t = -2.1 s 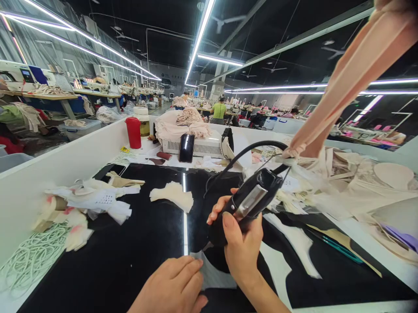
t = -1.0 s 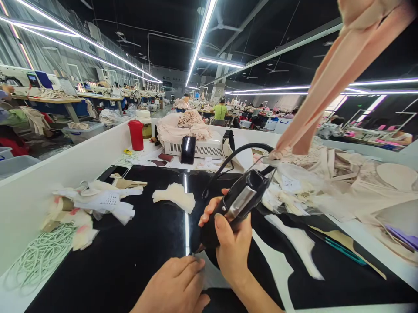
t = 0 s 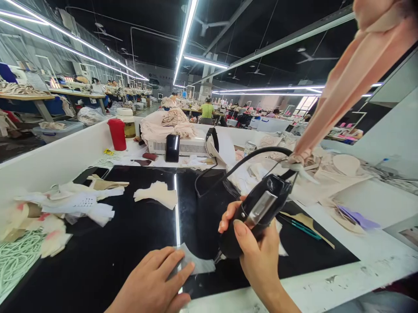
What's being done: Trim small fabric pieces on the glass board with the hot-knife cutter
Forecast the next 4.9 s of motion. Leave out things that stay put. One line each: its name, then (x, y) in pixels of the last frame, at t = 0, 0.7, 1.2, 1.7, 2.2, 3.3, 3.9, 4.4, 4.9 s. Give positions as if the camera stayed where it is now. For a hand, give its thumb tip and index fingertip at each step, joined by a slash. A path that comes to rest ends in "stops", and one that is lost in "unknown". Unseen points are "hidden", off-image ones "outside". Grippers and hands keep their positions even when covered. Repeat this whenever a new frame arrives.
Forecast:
black hot-knife cutter: (256, 215) (257, 217) (258, 218) (258, 217) (262, 214) (258, 219) (237, 217) (204, 211) (197, 218)
sheer white fabric piece: (188, 262) (187, 261) (188, 262) (186, 258) (185, 258) (186, 257) (183, 255) (179, 264) (175, 268)
left hand: (190, 289)/(194, 265) (191, 292)/(193, 266) (208, 307)/(204, 270) (218, 306)/(212, 268) (213, 304)/(212, 267) (212, 305)/(213, 267) (152, 283)/(161, 256) (151, 275)/(157, 276) (153, 279)/(158, 282)
right hand: (234, 217)/(241, 205) (235, 220)/(242, 209) (234, 220)/(245, 205) (233, 220)/(245, 206) (237, 213)/(247, 202) (237, 217)/(245, 206) (213, 221)/(223, 206) (180, 216)/(195, 201) (172, 225)/(186, 210)

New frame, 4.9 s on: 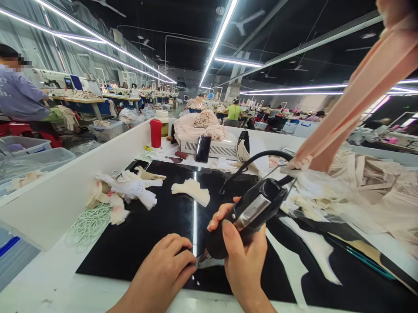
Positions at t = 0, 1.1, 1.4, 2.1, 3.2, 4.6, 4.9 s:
black hot-knife cutter: (248, 216) (241, 215) (249, 217) (269, 205) (262, 206) (271, 220) (284, 214)
sheer white fabric piece: (211, 260) (205, 261) (205, 264) (217, 258) (218, 256) (215, 258) (211, 249)
left hand: (191, 264)/(196, 268) (189, 278)/(194, 267) (189, 276)/(191, 267) (189, 267)/(199, 267) (212, 291)/(219, 242) (206, 288)/(215, 252) (195, 253)/(195, 256)
right hand: (222, 217)/(235, 207) (216, 214)/(226, 205) (224, 219)/(232, 205) (240, 211)/(250, 193) (235, 203)/(248, 195) (243, 218)/(254, 205) (256, 207)/(269, 202)

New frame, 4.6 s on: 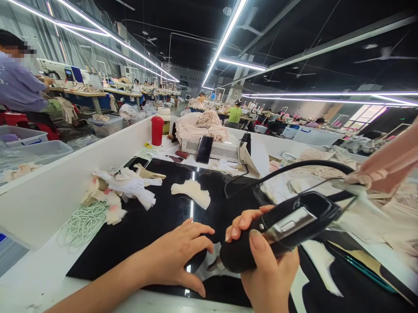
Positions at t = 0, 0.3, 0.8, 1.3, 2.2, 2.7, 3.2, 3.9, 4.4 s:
black hot-knife cutter: (280, 230) (293, 223) (280, 216) (273, 216) (292, 239) (293, 242) (311, 225) (301, 238) (296, 228)
sheer white fabric piece: (214, 264) (210, 254) (205, 248) (204, 249) (205, 250) (205, 251) (217, 257) (218, 263) (220, 257)
left hand: (204, 295)/(214, 257) (194, 258)/(193, 260) (201, 256)/(210, 239) (209, 296)/(214, 248) (207, 292)/(216, 247) (210, 294)/(216, 247) (206, 265)/(213, 276) (206, 280)/(220, 273) (204, 283)/(219, 274)
right hand: (249, 226)/(260, 212) (263, 215)/(276, 209) (251, 208)/(265, 202) (243, 208)/(257, 205) (260, 231)/(271, 218) (259, 233)/(271, 222) (280, 212)/(300, 213) (265, 230)/(279, 221) (265, 220)/(279, 219)

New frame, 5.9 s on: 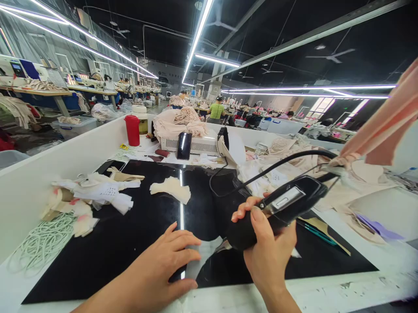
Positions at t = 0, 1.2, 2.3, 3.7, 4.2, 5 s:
black hot-knife cutter: (277, 210) (273, 212) (286, 211) (280, 200) (277, 189) (277, 189)
sheer white fabric piece: (205, 251) (204, 251) (210, 249) (203, 251) (196, 258) (188, 251)
left hand: (190, 285)/(204, 268) (195, 297)/(210, 267) (216, 274)/(229, 249) (191, 240)/(196, 233) (185, 245)/(189, 244) (186, 242)/(185, 244)
right hand: (249, 203)/(263, 199) (247, 205)/(261, 202) (256, 203)/(269, 200) (256, 202)/(263, 189) (209, 242)/(196, 236) (194, 236)/(194, 244)

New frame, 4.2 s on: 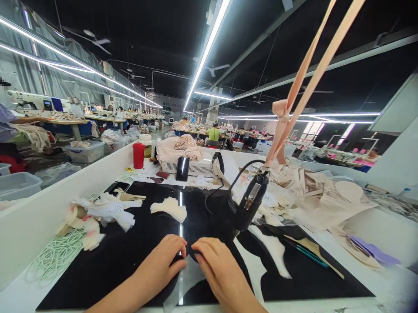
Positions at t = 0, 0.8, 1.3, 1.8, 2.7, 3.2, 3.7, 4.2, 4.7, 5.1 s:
sheer white fabric piece: (190, 273) (184, 266) (170, 211) (172, 208) stops
left hand: (181, 264)/(184, 262) (182, 258)/(180, 260) (170, 209)/(166, 211) (172, 203)/(170, 200) (201, 260)/(206, 264) (235, 285)/(241, 292) (240, 290)/(248, 286) (240, 290)/(248, 286) (241, 291)/(249, 286) (241, 292)/(249, 291)
right hand: (201, 256)/(190, 250) (189, 252)/(189, 261) (178, 214)/(176, 220) (178, 206)/(176, 210) (260, 286)/(256, 281) (262, 286)/(253, 289) (264, 287)/(255, 291) (264, 287)/(253, 289) (265, 288)/(254, 290) (266, 283)/(256, 285)

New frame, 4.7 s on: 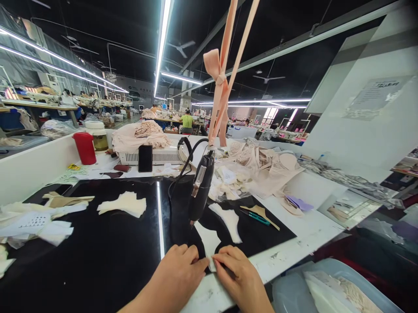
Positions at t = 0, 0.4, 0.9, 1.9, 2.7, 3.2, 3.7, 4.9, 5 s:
sheer white fabric piece: (209, 239) (208, 239) (207, 232) (198, 277) (154, 278) (146, 280) (135, 282) (142, 264) (142, 264)
left hand: (198, 269)/(206, 262) (199, 270)/(206, 266) (201, 271)/(208, 264) (193, 248)/(195, 259) (146, 263)/(141, 267) (140, 261)/(135, 267) (136, 257)/(132, 265) (135, 244)/(139, 243) (135, 244)/(140, 243)
right hand: (219, 260)/(210, 264) (219, 255)/(212, 260) (213, 206)/(213, 212) (210, 245)/(203, 258) (173, 276)/(176, 265) (162, 284)/(166, 275) unknown

